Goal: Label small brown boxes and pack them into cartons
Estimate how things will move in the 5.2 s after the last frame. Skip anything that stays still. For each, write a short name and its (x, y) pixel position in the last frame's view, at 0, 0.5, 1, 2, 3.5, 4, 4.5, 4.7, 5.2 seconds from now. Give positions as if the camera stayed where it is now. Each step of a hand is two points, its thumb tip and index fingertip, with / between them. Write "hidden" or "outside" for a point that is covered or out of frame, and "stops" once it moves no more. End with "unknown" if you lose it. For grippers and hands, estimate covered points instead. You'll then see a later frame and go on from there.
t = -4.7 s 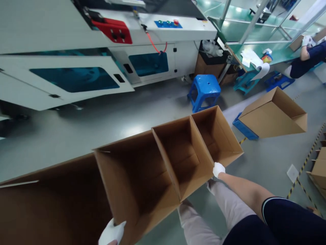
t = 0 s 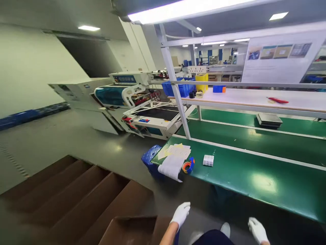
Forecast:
blue and orange tape dispenser: (189, 166) (192, 154) (195, 147) stops
small brown box: hidden hidden hidden (297, 139) (297, 139) (294, 158) (259, 146) (248, 142) (244, 141)

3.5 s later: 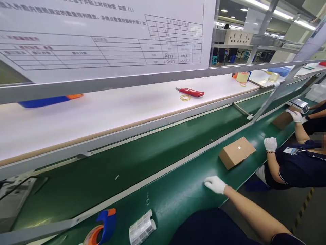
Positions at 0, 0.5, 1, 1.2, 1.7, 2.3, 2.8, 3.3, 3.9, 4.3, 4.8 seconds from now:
sheet of silver labels: (142, 228) (142, 228) (142, 228) (142, 228) (147, 223) (153, 228) (157, 227) (157, 233) outside outside outside
small brown box: (237, 152) (234, 155) (204, 173) (189, 184) (183, 181) (180, 183) (182, 181) (183, 182) (187, 178) stops
right hand: (206, 183)/(207, 182) (241, 145)/(247, 143) (213, 170)/(219, 161) (201, 178)/(205, 168) (195, 176)/(200, 165) (194, 176)/(198, 166) (193, 176)/(199, 166) (192, 179)/(197, 167) outside/(146, 239) outside outside

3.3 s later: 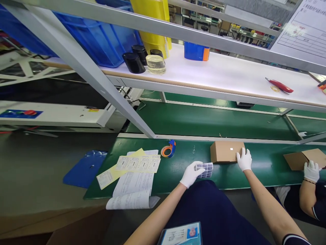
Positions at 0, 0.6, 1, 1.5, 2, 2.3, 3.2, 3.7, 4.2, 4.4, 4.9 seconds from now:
sheet of silver labels: (205, 170) (208, 176) (208, 176) (206, 180) (207, 174) (207, 174) (207, 177) (209, 177) (197, 168) (191, 166) (186, 167)
left hand: (204, 170)/(202, 165) (208, 176)/(207, 172) (207, 174)/(206, 171) (207, 172)/(205, 172) (205, 170)/(204, 169) (205, 171)/(204, 170) (205, 170)/(205, 170) (210, 168)/(211, 173) (195, 161)/(193, 161) (188, 159)/(183, 157) (184, 159)/(176, 157)
right hand: (238, 153)/(243, 148) (215, 173)/(214, 165) (214, 173)/(214, 170) (213, 172)/(213, 171) (217, 169)/(216, 164) (217, 170)/(216, 166) (220, 171)/(216, 171) (219, 170)/(215, 162) (244, 151)/(244, 145) (239, 149)/(238, 143) (237, 148)/(235, 143)

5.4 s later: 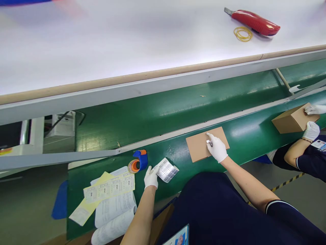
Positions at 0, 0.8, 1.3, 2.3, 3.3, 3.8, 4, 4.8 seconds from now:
small brown box: (206, 144) (204, 142) (199, 135) (204, 137) stops
small brown box: (294, 119) (294, 119) (294, 119) (248, 139) (210, 154) stops
left hand: (159, 167)/(151, 165) (213, 158)/(213, 146) (209, 145)/(207, 134) (209, 151)/(206, 141) (201, 159)/(192, 152) (197, 158)/(189, 151) stops
right hand: (210, 143)/(208, 134) (221, 141)/(225, 130) (218, 132)/(224, 120) (258, 133)/(258, 124) (230, 157)/(235, 147) (228, 157)/(226, 151) (222, 159)/(221, 161) (217, 159)/(216, 161)

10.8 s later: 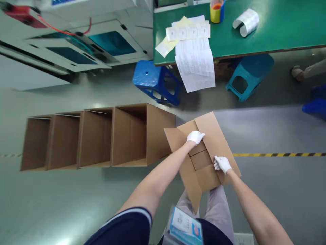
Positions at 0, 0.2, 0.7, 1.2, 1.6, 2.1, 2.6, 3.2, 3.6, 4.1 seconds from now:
large brown carton with flaps: (202, 157) (202, 156) (207, 149) (201, 143) (200, 138) (197, 132) (198, 136) (205, 149) (207, 151) (202, 145)
blue and orange tape dispenser: (218, 11) (218, 11) (218, 11) (218, 11) (218, 11) (219, 1) (234, 25) (204, 134) (209, 133) (199, 133)
right hand: (215, 157)/(215, 163) (214, 154)/(215, 160) (214, 154)/(215, 163) (210, 104)/(208, 107) (230, 48)/(231, 53) (211, 21)/(217, 3) (218, 41)/(228, 39) (205, 140)/(209, 131) (207, 135)/(207, 133) (193, 138)/(199, 131)

